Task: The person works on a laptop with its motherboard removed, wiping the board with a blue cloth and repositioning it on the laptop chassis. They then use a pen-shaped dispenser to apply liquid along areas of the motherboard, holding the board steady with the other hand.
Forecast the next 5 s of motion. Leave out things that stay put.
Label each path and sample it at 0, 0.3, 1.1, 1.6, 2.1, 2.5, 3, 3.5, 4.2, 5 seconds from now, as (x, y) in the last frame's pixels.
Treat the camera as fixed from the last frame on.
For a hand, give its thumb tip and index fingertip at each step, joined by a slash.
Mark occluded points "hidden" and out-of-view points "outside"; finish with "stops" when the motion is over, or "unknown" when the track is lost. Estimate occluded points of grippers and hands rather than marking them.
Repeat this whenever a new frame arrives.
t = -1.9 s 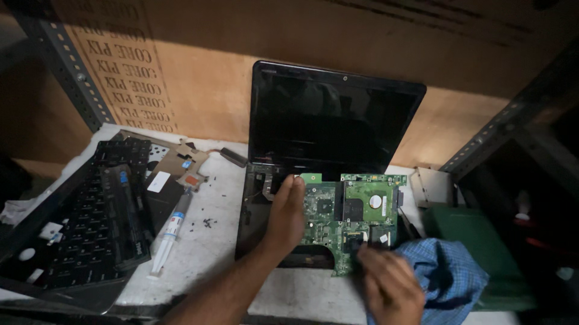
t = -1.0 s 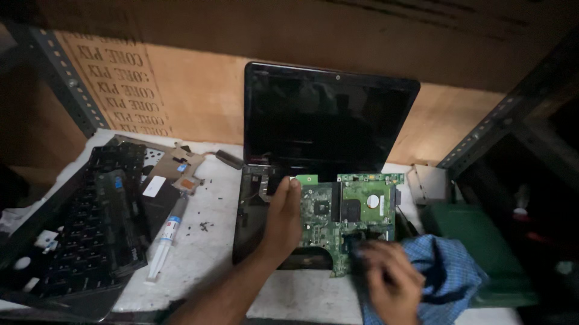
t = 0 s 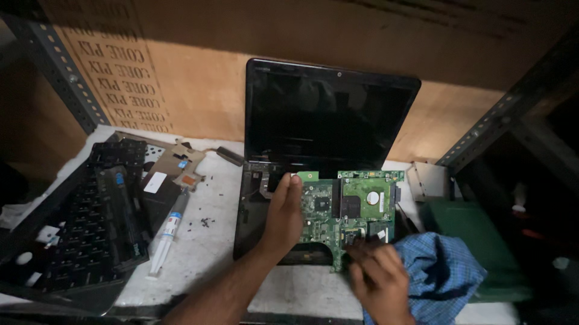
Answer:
green laptop motherboard: (346, 213) (344, 213) (345, 213) (346, 213) (345, 213) (345, 213) (342, 205) (328, 192) (345, 236) (394, 260)
blue checked cloth: (436, 277) (435, 278) (438, 279) (437, 278) (438, 277) (427, 287) (438, 264) (447, 252) stops
left hand: (295, 178)/(309, 186) (294, 178)/(305, 189) (294, 179)/(307, 189) (295, 178)/(308, 189) (295, 179)/(308, 190) (294, 177)/(305, 190) (284, 171)/(295, 183) (262, 166)/(278, 161) (249, 238)/(280, 189) (302, 290)/(336, 243)
right hand: (355, 264)/(351, 249) (352, 264)/(352, 253) (367, 263)/(365, 254) (361, 250)/(370, 239) (373, 254)/(371, 248) (456, 230)/(443, 244) (440, 175)/(444, 171) (393, 174)/(380, 160) (416, 242)/(401, 218) (449, 260)/(436, 240)

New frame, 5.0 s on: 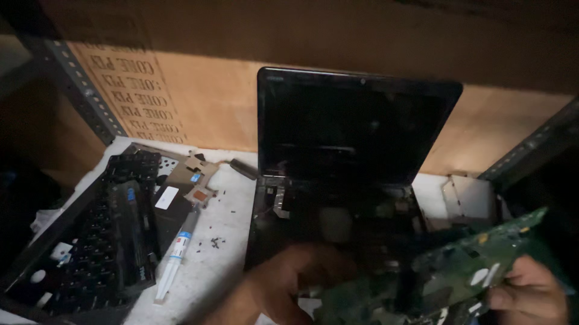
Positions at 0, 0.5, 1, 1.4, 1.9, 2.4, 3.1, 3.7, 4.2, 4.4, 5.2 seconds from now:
green laptop motherboard: (425, 287) (367, 225) (385, 262) (397, 253) (362, 216) (360, 215) (357, 223) (348, 206) (351, 208) (353, 207) (337, 226)
left hand: (318, 322)/(358, 268) (297, 192)/(311, 173) (320, 265)/(310, 238) (303, 224)/(307, 231) (296, 198)/(313, 185) (295, 193)/(314, 179) (289, 196)/(286, 165) (292, 186)/(289, 186) (296, 188)/(291, 188) (299, 189)/(289, 191) (284, 191)/(281, 192)
right hand: (492, 287)/(475, 262) (419, 227)/(406, 203) (430, 274)/(421, 258) (436, 243)/(427, 232) (406, 211)/(390, 197) (400, 214)/(369, 201) (391, 226)/(390, 198) (395, 209)/(383, 203) (395, 204)/(392, 209) (398, 207)/(392, 208) (378, 207)/(369, 208)

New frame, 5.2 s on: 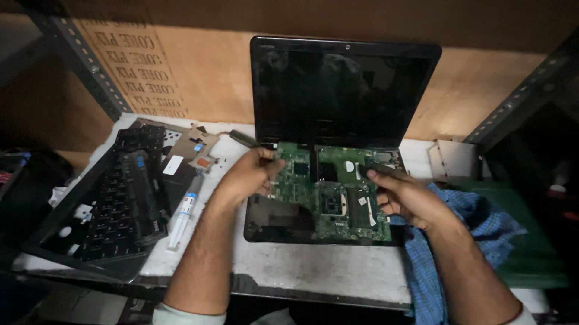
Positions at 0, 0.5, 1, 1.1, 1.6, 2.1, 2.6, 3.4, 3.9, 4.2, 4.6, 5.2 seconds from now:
green laptop motherboard: (329, 188) (321, 183) (303, 148) (312, 159) (330, 187) (328, 200) (324, 205) stops
syringe dispenser with blue and white label: (185, 209) (185, 209) (185, 209) (185, 209) (185, 209) (185, 209) (185, 209) (185, 209) (185, 209) (185, 209) (191, 210) (373, 212)
left hand: (282, 163)/(279, 164) (275, 141)/(280, 144) (240, 125)/(249, 122) (248, 133)/(258, 131) (280, 149)/(282, 158) (282, 166)/(280, 168) (280, 169)/(272, 168) (261, 135)/(259, 137) (297, 156)/(305, 148) (245, 167)/(239, 164) (194, 204)/(192, 203) (347, 197)/(340, 187)
right hand: (370, 173)/(362, 176) (379, 173)/(369, 181) (422, 193)/(413, 186) (417, 189)/(412, 180) (374, 182)/(366, 176) (369, 189)/(363, 178) (367, 188)/(365, 178) (382, 185)/(376, 184) (399, 172)/(393, 179) (397, 177)/(386, 173) (389, 176)/(378, 173) (372, 218)/(361, 186)

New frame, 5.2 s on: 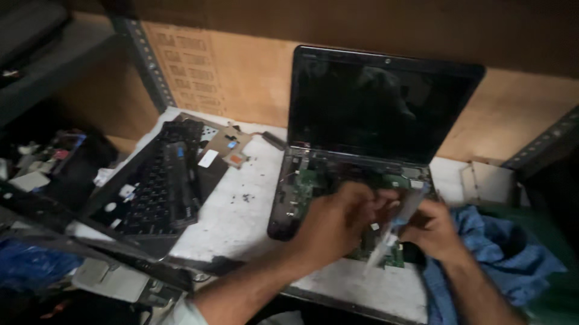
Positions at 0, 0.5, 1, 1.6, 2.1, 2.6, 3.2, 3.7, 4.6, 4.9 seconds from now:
syringe dispenser with blue and white label: (396, 226) (403, 241) (402, 217) (398, 211) (406, 221) (398, 206) (399, 212) (382, 203) (374, 197) (380, 204)
left hand: (370, 208)/(365, 198) (395, 208)/(406, 194) (366, 179)/(367, 177) (363, 179)/(355, 184) (371, 191)/(359, 192) (369, 177)/(360, 184) (357, 167)/(365, 177) (370, 183)/(382, 185) (379, 207)/(380, 183) (384, 218)/(379, 193)
right hand: (393, 234)/(386, 200) (400, 245)/(402, 175) (390, 227)/(376, 197) (388, 222)/(379, 199) (409, 216)/(385, 206) (393, 219)/(386, 191) (403, 203)/(387, 202) (419, 198)/(412, 202) (417, 199)/(417, 201) (417, 208)/(416, 209)

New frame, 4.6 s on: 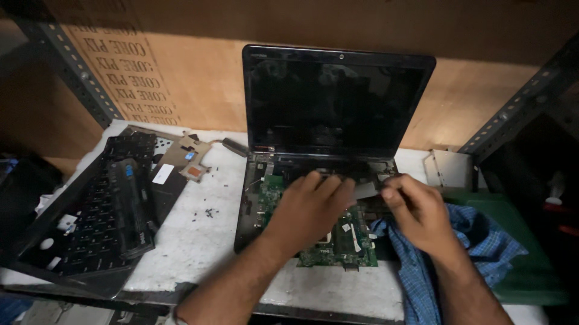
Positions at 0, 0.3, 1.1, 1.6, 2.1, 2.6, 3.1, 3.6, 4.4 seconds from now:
syringe dispenser with blue and white label: (342, 198) (347, 205) (335, 179) (366, 212) (382, 237) (385, 242) (385, 232) (376, 201) (64, 260)
left hand: (349, 205)/(348, 181) (356, 216)/(348, 191) (344, 182)/(342, 163) (333, 185)/(330, 175) (336, 218)/(338, 207) (334, 225)/(340, 213) (339, 209)/(337, 211) (338, 184)/(341, 175) outside/(31, 227)
right hand: (385, 192)/(386, 193) (386, 202)/(385, 203) (375, 194)/(371, 186) (373, 209)/(354, 188) (380, 218)/(360, 230) (383, 224)/(360, 234) (379, 233)/(355, 220) (370, 209)/(368, 194) (396, 184)/(380, 179)

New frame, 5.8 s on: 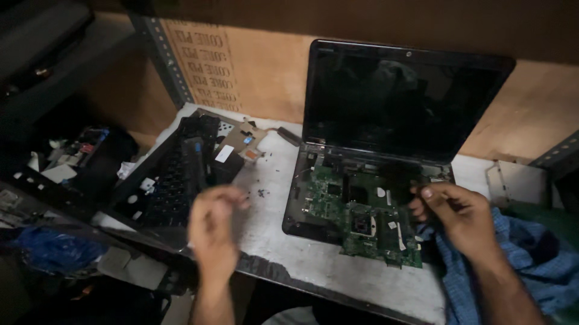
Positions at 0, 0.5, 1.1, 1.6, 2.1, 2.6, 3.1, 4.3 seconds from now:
blue checked cloth: (511, 266) (511, 266) (511, 266) (511, 266) (511, 266) (494, 270) (487, 256) (475, 240)
left hand: (224, 205)/(229, 200) (261, 140)/(249, 139) (249, 149)/(240, 145) (256, 153)/(242, 142) (319, 153)/(331, 145) (414, 228)/(400, 215) (420, 235)/(419, 235) (334, 177)/(335, 169)
right hand: (426, 194)/(416, 192) (425, 199)/(416, 196) (424, 198)/(415, 195) (424, 198)/(414, 193) (463, 203)/(476, 186) (451, 216)/(456, 223) (447, 241)/(449, 237) (409, 224)/(410, 210)

